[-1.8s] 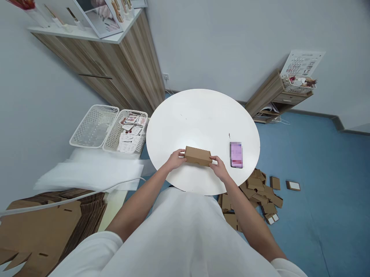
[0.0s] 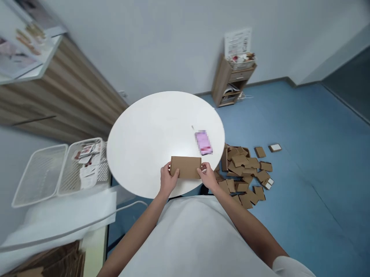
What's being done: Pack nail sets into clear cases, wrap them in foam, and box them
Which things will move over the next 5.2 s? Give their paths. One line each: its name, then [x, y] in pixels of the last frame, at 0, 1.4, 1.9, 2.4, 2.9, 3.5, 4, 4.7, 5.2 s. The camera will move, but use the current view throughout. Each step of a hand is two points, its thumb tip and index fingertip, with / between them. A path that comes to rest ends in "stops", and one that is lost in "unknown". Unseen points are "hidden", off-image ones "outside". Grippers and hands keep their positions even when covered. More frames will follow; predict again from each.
small brown cardboard box: [186, 167] [267, 168] hidden hidden hidden hidden hidden hidden hidden
white card of pink press-on nails: hidden hidden hidden hidden hidden [73, 151] [79, 150] [77, 154] [60, 167]
left hand: [178, 169]/[172, 161] [224, 168]/[222, 161] [152, 187]/[150, 180] [110, 214]/[112, 208] [102, 201]/[103, 201] [77, 161]/[75, 159] [83, 153]/[80, 151] [81, 159]/[77, 156] [68, 169]/[64, 166]
right hand: [199, 169]/[201, 165] [249, 173]/[247, 168] [176, 179]/[175, 177] [129, 200]/[132, 195] [117, 182]/[115, 180] [90, 159]/[90, 153] [88, 155]/[88, 145] [88, 153]/[91, 147] [74, 166]/[80, 163]

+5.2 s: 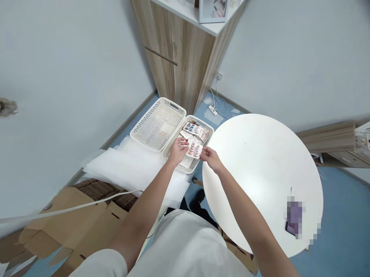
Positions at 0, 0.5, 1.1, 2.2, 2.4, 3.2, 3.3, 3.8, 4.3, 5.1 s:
white card of pink press-on nails: [195, 149] [222, 190] [248, 204] [228, 175] [223, 166] [220, 159] stops
left hand: [189, 148]/[185, 140] [219, 181]/[216, 170] [239, 209]/[236, 187] [220, 180]/[225, 165] [216, 169]/[221, 157] [214, 163]/[218, 153] [214, 163]/[218, 153] [213, 165]/[216, 158] [214, 169]/[215, 156] [207, 194]/[204, 183]
right hand: [200, 155]/[200, 150] [228, 187]/[224, 181] [255, 205]/[250, 192] [229, 184]/[233, 169] [224, 173]/[228, 161] [221, 167]/[224, 157] [221, 167]/[225, 157] [224, 168]/[226, 160] [223, 173]/[228, 161] [226, 198]/[222, 191]

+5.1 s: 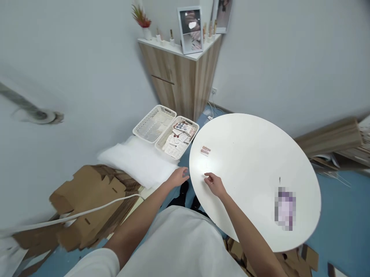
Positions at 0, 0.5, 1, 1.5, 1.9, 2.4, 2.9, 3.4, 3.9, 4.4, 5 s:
clear hinged plastic case: hidden hidden hidden hidden [153, 132] [161, 136] [208, 169] [250, 198] [254, 205] [252, 206] [254, 209]
left hand: [190, 176]/[189, 169] [159, 158]/[158, 152] [150, 140]/[154, 138] [151, 141]/[155, 137] [151, 139]/[151, 134] [157, 139]/[158, 136] [203, 166]/[202, 160] [246, 199]/[241, 190] [249, 202]/[248, 195] [247, 210]/[245, 199] [246, 220]/[253, 197]
right hand: [206, 179]/[204, 175] [176, 156]/[174, 153] [157, 137]/[155, 133] [156, 136]/[158, 134] [156, 131]/[156, 130] [165, 135]/[167, 134] [218, 171]/[217, 174] [259, 206]/[259, 202] [261, 201]/[258, 193] [263, 212]/[263, 205] [266, 214]/[265, 206]

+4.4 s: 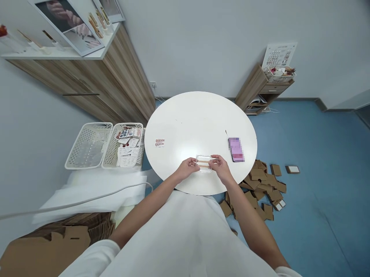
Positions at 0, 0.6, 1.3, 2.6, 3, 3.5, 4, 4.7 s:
left hand: [201, 169]/[199, 162] [202, 177]/[202, 157] [202, 176]/[200, 158] [202, 173]/[199, 154] [202, 171]/[199, 152] [202, 171]/[199, 152] [202, 172]/[201, 151] [200, 168]/[198, 156]
right hand: [211, 163]/[212, 158] [212, 163]/[213, 157] [209, 176]/[205, 161] [205, 172]/[201, 156] [205, 170]/[201, 156] [205, 169]/[203, 155] [204, 171]/[196, 154] [205, 171]/[197, 160]

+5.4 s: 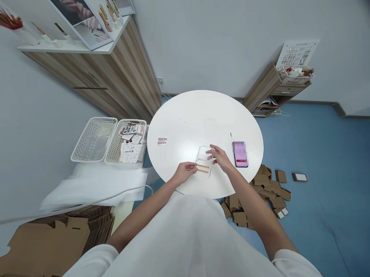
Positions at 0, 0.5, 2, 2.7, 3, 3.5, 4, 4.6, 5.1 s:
left hand: [199, 169]/[198, 166] [197, 170]/[196, 167] [197, 172]/[200, 169] [198, 175]/[195, 165] [198, 176]/[194, 166] [187, 179]/[186, 174] [171, 179]/[171, 173] [154, 148]/[157, 140] [158, 147]/[160, 137]
right hand: [212, 150]/[210, 145] [210, 170]/[209, 164] [210, 170]/[209, 163] [211, 175]/[211, 164] [210, 175]/[211, 164] [212, 175]/[214, 166] [197, 170]/[200, 160] [170, 152]/[171, 142] [167, 147]/[167, 137]

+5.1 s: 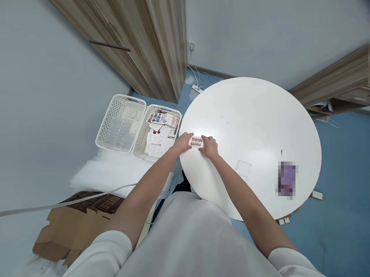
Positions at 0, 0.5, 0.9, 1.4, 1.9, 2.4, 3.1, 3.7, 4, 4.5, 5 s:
white card of pink press-on nails: [196, 142] [197, 143] [201, 149] [227, 181] [243, 194] [241, 184] [240, 181] [240, 182] [238, 183] [234, 186] [238, 189]
clear hinged plastic case: [243, 171] [243, 171] [243, 171] [243, 171] [243, 171] [243, 171] [243, 171] [241, 175] [240, 175] [235, 178] [239, 182]
left hand: [191, 148]/[194, 135] [190, 148]/[195, 136] [194, 154]/[199, 140] [218, 183]/[227, 171] [235, 200]/[241, 186] [234, 189]/[239, 177] [233, 187]/[237, 175] [232, 188]/[231, 175] [232, 189]/[234, 184] [227, 185]/[227, 182] [236, 188]/[230, 183]
right hand: [200, 149]/[202, 137] [200, 149]/[201, 139] [204, 156]/[207, 142] [229, 189]/[237, 176] [246, 203]/[249, 189] [243, 191]/[246, 178] [242, 190]/[245, 177] [247, 191]/[249, 180] [245, 192]/[242, 182] [241, 194]/[240, 186] [246, 194]/[244, 182]

